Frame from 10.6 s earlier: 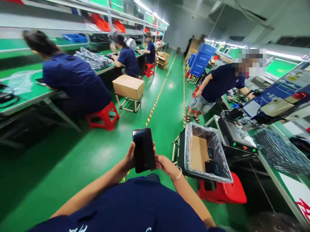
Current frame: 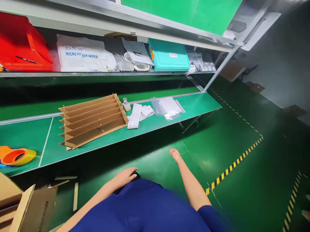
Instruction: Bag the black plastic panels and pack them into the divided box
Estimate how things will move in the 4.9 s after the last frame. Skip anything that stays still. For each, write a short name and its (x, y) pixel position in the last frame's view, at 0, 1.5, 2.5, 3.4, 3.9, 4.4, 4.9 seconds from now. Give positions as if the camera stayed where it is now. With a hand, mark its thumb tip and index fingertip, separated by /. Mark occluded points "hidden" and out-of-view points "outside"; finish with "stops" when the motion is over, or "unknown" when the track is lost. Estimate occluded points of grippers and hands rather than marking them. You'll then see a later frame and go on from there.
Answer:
curled white label backing strip: (146, 112) (150, 105) (151, 108) (150, 114) stops
long sheet of printed stickers: (135, 116) (135, 116) (135, 116) (137, 117) (139, 119) (143, 120) (139, 121)
white QR code label: hidden hidden hidden (154, 89) (141, 90) (145, 84) (157, 80)
small white printed sticker: hidden hidden hidden hidden hidden (151, 97) (155, 91)
left hand: (135, 176)/(139, 172) (149, 100)/(147, 103) (151, 102)/(150, 106) (140, 98)/(139, 102) (143, 96)/(141, 98) (144, 96)/(142, 100) (144, 100)/(143, 102)
right hand: (167, 144)/(166, 145) (152, 103)/(151, 102) (156, 101)/(156, 102) (153, 98)/(154, 92) (147, 99)/(145, 92) (148, 98)/(147, 89) (159, 90)/(162, 84)

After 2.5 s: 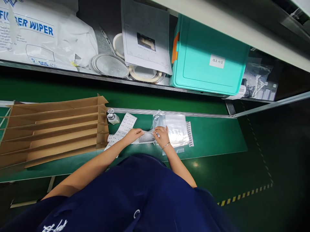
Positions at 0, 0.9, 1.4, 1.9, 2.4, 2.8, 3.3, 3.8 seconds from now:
curled white label backing strip: (145, 137) (141, 144) stops
long sheet of printed stickers: (122, 130) (124, 136) (124, 143) (130, 144) (130, 136) (128, 137) (141, 121) (141, 121)
white QR code label: hidden (159, 110) (134, 113) (139, 111) (165, 109) (161, 113) (111, 129) outside
small white printed sticker: hidden hidden hidden (141, 137) (154, 127) (151, 129) (110, 153) hidden
left hand: (145, 133)/(143, 136) (131, 121)/(129, 123) (128, 132)/(130, 125) (128, 136)/(125, 140) (132, 131)/(132, 131) (132, 131)/(133, 126) (103, 162)/(101, 164) outside
right hand: (153, 133)/(153, 134) (151, 128)/(157, 115) (137, 132)/(139, 117) (135, 139)/(141, 120) (160, 128)/(170, 117) (158, 128)/(161, 117) (118, 147)/(119, 132) outside

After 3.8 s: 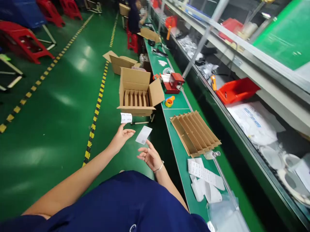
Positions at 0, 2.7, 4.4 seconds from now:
white QR code label: (143, 135) (137, 45) (126, 69)
small white printed sticker: (126, 118) (142, 40) (126, 73)
cardboard box with dividers: (137, 93) hidden (144, 98)
left hand: (134, 135)/(129, 124) (138, 40)/(142, 44) (126, 72)/(126, 72)

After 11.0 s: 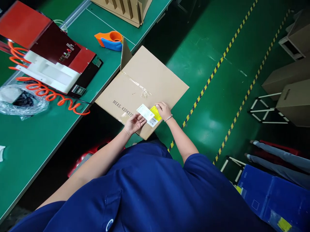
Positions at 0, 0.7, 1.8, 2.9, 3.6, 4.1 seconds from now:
white QR code label: (152, 121) (159, 113) (156, 114) (158, 113) (158, 113) hidden
small white printed sticker: (144, 112) (151, 105) (160, 109) (161, 108) (161, 108) hidden
cardboard box with dividers: (141, 93) (145, 90) (145, 90) (144, 92) (141, 91) (148, 91)
left hand: (138, 111)/(140, 114) (146, 103)/(147, 104) (156, 106)/(153, 106) unknown
right hand: (156, 105)/(153, 107) (157, 107)/(158, 109) (165, 111)/(165, 114) (172, 92)/(174, 88) (173, 71)/(175, 72) (156, 118)/(157, 120)

